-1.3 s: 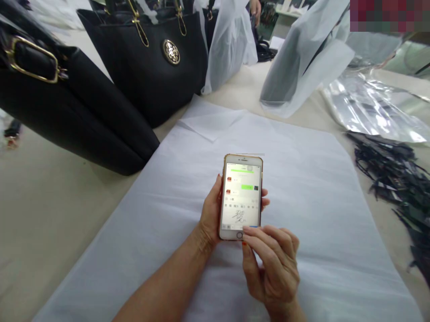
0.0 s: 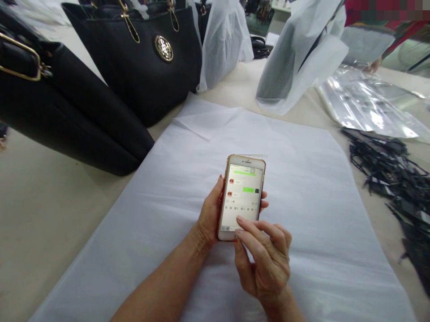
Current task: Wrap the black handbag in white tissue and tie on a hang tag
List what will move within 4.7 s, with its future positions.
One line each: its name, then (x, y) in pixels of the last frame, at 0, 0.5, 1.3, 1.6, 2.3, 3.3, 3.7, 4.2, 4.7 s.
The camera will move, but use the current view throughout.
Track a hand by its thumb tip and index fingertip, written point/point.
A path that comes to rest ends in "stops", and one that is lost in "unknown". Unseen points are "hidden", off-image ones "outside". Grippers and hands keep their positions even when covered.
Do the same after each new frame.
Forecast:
left hand: (222, 177)/(258, 184) (223, 178)/(260, 185) (223, 177)/(258, 184) (223, 177)/(258, 183) (222, 176)/(257, 182) (219, 175)/(254, 181) (215, 173)/(249, 176) (222, 176)/(256, 183) (222, 178)/(258, 184)

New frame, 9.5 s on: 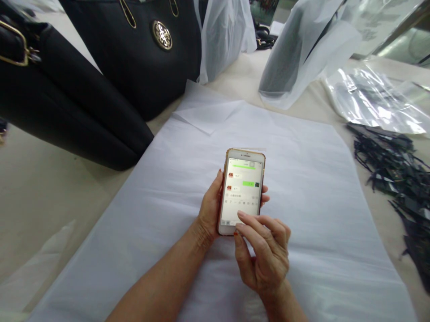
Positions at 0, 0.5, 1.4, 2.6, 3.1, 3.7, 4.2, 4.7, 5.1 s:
left hand: (222, 172)/(259, 179) (222, 171)/(258, 178) (217, 169)/(253, 174) (224, 173)/(260, 180) (224, 173)/(260, 180) (223, 172)/(258, 179) (216, 169)/(251, 171) (221, 171)/(257, 177) (227, 175)/(264, 184)

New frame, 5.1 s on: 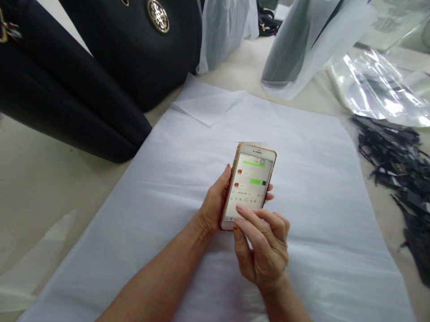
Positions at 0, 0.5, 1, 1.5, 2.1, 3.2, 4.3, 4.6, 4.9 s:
right hand: (239, 229)/(234, 222) (238, 230)/(235, 223) (239, 228)/(235, 223) (239, 226)/(237, 218) (239, 226)/(237, 218) (239, 228)/(235, 222) (244, 224)/(242, 218) (246, 223)/(243, 218) (243, 223)/(240, 221)

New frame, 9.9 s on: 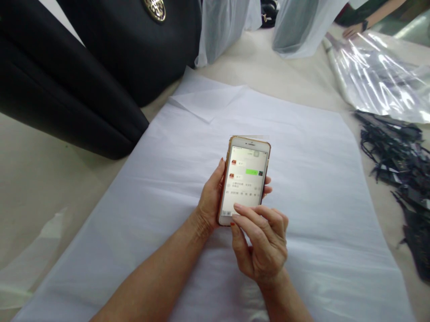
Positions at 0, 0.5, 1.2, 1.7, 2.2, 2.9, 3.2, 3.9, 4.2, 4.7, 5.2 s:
left hand: (224, 161)/(262, 169) (224, 161)/(263, 167) (223, 161)/(261, 167) (218, 159)/(256, 163) (223, 160)/(260, 167) (226, 162)/(265, 171) (221, 160)/(261, 166) (218, 159)/(258, 164) (217, 159)/(256, 163) stops
right hand: (237, 224)/(233, 219) (245, 219)/(241, 214) (242, 223)/(238, 220) (241, 226)/(238, 224) (241, 227)/(237, 221) (242, 225)/(238, 219) (240, 227)/(237, 220) (240, 226)/(236, 221) (240, 224)/(237, 221) (245, 226)/(240, 224) (243, 226)/(240, 225)

